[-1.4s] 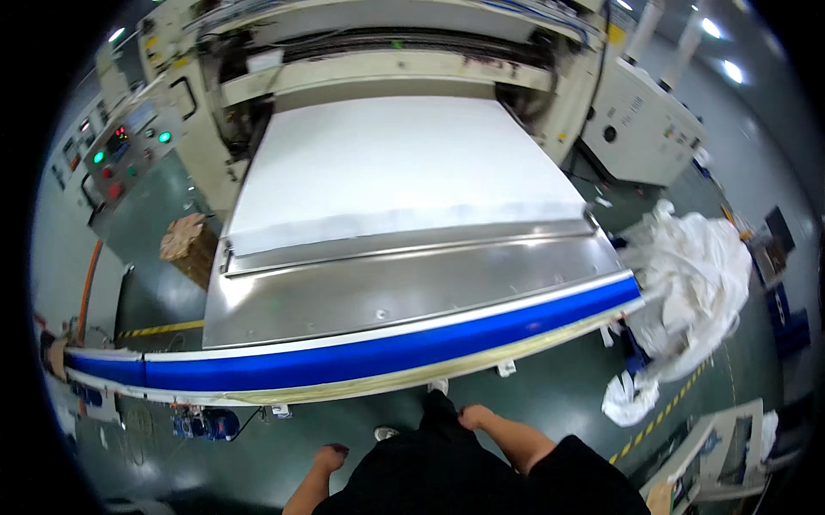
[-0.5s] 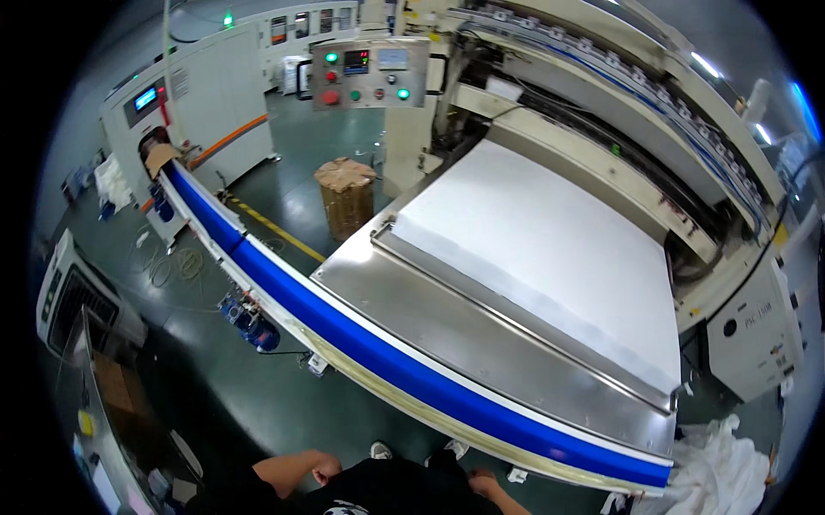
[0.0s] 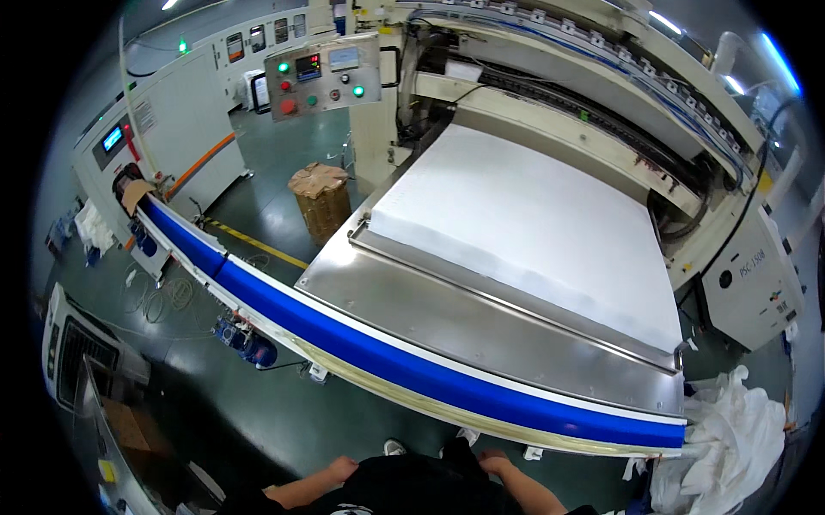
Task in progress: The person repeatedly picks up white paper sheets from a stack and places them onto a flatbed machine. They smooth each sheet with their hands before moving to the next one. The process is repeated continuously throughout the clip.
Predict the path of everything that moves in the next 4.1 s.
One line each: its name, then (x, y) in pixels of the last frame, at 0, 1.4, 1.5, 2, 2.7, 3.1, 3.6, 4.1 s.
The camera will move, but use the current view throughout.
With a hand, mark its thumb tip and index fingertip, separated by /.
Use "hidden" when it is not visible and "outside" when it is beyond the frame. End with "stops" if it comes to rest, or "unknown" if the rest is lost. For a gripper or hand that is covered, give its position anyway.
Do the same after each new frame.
smartphone in yellow case: hidden hidden hidden (298, 445) (308, 443) (324, 459) (363, 482) hidden
left hand: (358, 465)/(354, 471) (357, 490)/(360, 466) (353, 494)/(359, 468) (293, 442)/(309, 444) (283, 436)/(315, 432) (319, 461)/(327, 463) (372, 481)/(370, 478) (393, 466)/(377, 474)
right hand: (478, 458)/(480, 459) (481, 464)/(483, 465) (480, 463)/(482, 465) (483, 457)/(487, 458) (441, 449)/(443, 448) (428, 458)/(431, 458) (441, 453)/(443, 455) (461, 443)/(460, 445)

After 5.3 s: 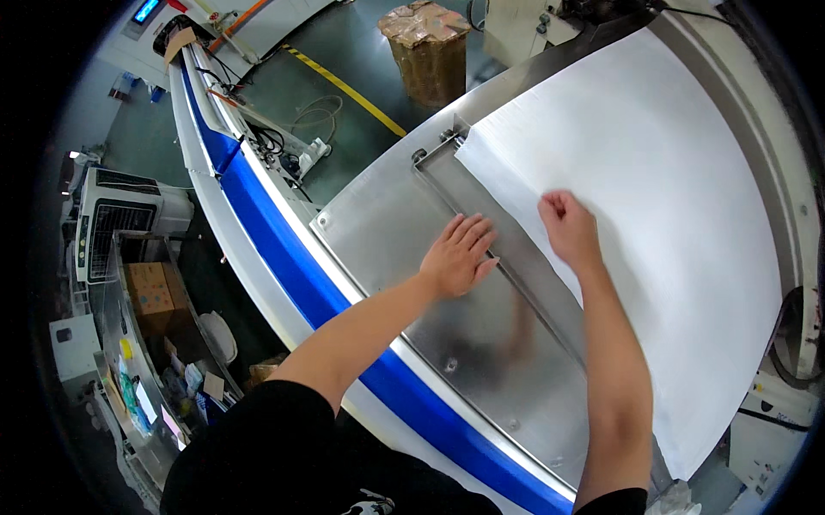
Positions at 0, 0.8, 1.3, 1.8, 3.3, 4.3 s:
long bundle of folded white paper: hidden (533, 215) (532, 214) (557, 268) (639, 376) (446, 442)
left hand: (494, 259)/(494, 231) (484, 165)/(497, 135) (479, 170)/(483, 148) (444, 168)/(469, 150) (421, 97)/(426, 96) (275, 254)/(270, 244)
right hand: (543, 202)/(547, 202) (522, 144)/(528, 146) (524, 143)/(529, 147) (591, 289)/(594, 291) (687, 499)/(694, 489) outside

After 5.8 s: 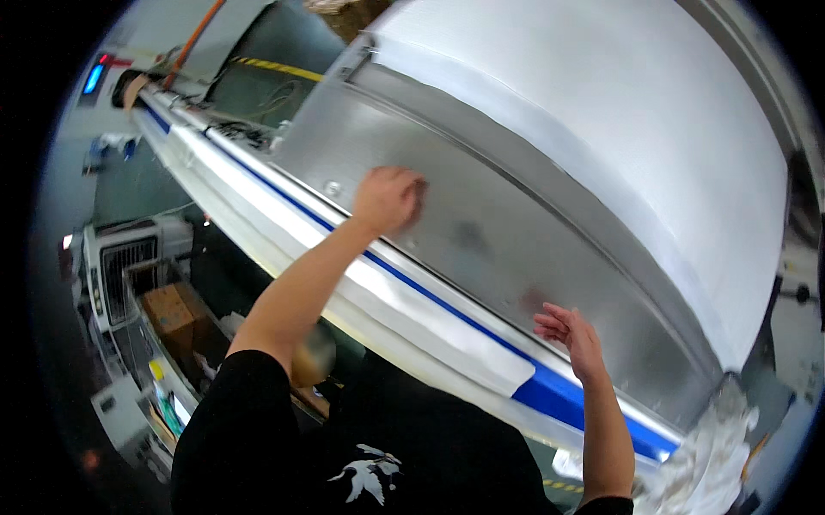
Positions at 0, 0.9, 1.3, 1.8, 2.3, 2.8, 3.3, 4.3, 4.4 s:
long bundle of folded white paper: hidden hidden (463, 77) (467, 82) (502, 117) (634, 228) (640, 252) (477, 370) (473, 376)
left hand: (411, 186)/(417, 177) (421, 132)/(417, 109) (410, 57)/(410, 29) (409, 61)/(409, 40) (387, 76)/(393, 57) (378, 53)/(382, 51) (325, 35)/(322, 37) (251, 217)/(257, 217) (252, 221)/(257, 220)
right hand: (572, 309)/(545, 307) (439, 35)/(449, 38) (443, 33)/(453, 36) (443, 33)/(452, 35) (551, 122)/(554, 135) (723, 314)/(713, 328) (720, 365)/(725, 358) (672, 469)/(671, 463) (669, 470)/(668, 464)

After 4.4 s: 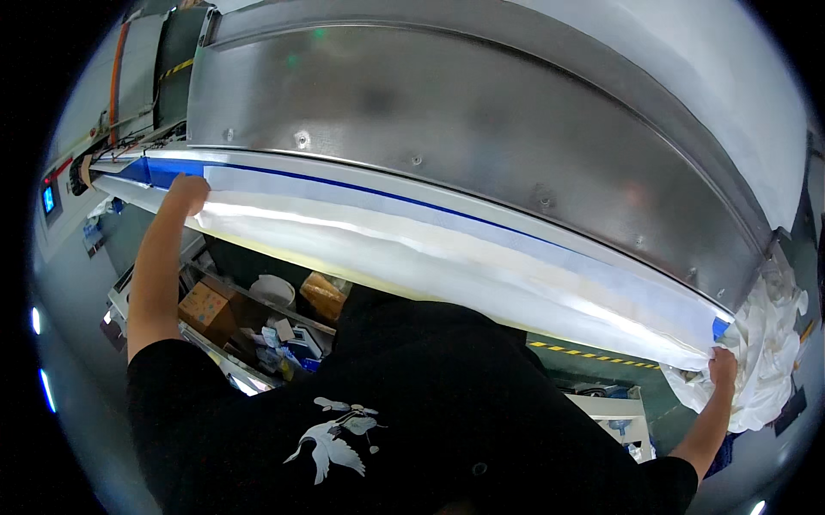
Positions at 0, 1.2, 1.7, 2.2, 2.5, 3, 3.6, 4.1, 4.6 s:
long bundle of folded white paper: (445, 257) (423, 230) (279, 201) (279, 201) (279, 201) (279, 201) (279, 201) hidden hidden
left hand: (194, 199)/(201, 195) (218, 160)/(219, 152) (267, 77)/(263, 65) (286, 43)/(277, 29) (286, 44)/(274, 30) outside outside stops
right hand: (715, 360)/(714, 351) (661, 311)/(664, 311) (609, 183)/(617, 184) outside outside stops

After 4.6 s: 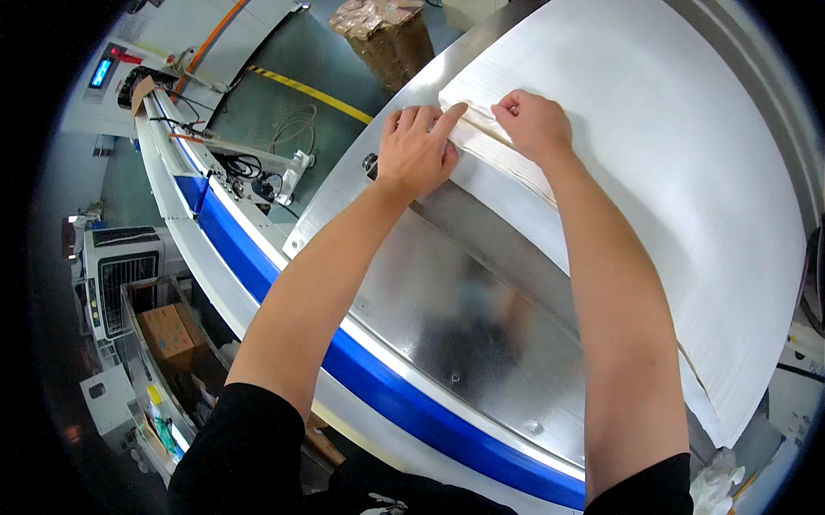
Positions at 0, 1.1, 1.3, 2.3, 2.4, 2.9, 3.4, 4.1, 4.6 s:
long bundle of folded white paper: (539, 203) (624, 309) (632, 335) (680, 354) (661, 381) (505, 479) (488, 463) (492, 457) (421, 444)
left hand: (447, 144)/(460, 116) (433, 134)/(445, 128) (384, 102)/(381, 96) (334, 74)/(351, 73) (309, 105)/(330, 101) (255, 309)/(262, 303) (257, 261)/(254, 247) (430, 410)/(436, 400) (520, 486)/(538, 479)
right hand: (499, 109)/(505, 111) (712, 391)/(700, 398) (721, 403)/(710, 413) (727, 475)/(735, 465) (719, 491)/(727, 480) outside outside (589, 496)/(596, 484) (528, 484)/(535, 476)

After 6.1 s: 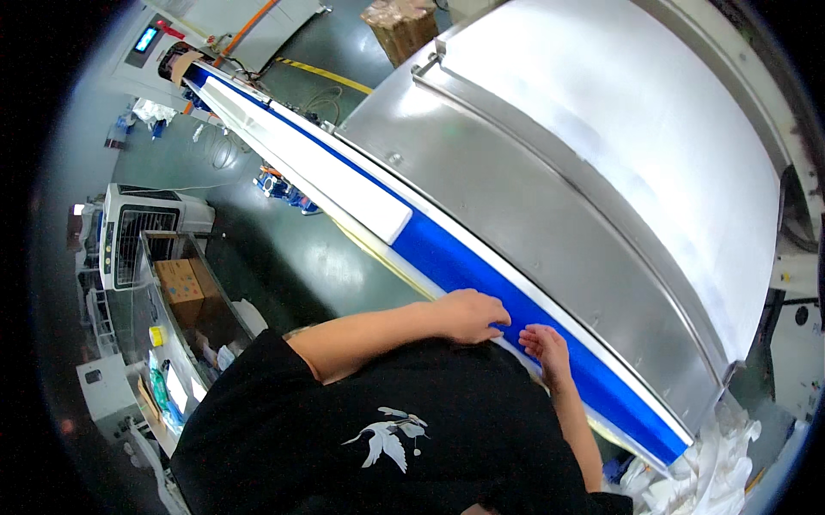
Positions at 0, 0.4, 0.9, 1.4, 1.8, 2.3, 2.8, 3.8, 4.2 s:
left hand: (496, 338)/(505, 326) (502, 339)/(508, 325) (494, 348)/(495, 338) (449, 345)/(469, 337) (432, 343)/(451, 333) (435, 331)/(446, 323) (450, 305)/(454, 298) (490, 308)/(486, 299) (510, 325)/(507, 316)
right hand: (535, 325)/(526, 327) (516, 319)/(515, 319) (505, 323)/(509, 314) (515, 380)/(512, 361) (515, 388)/(513, 366) (508, 375)/(504, 361) (516, 339)/(518, 335) (504, 332)/(509, 327) (533, 338)/(536, 334)

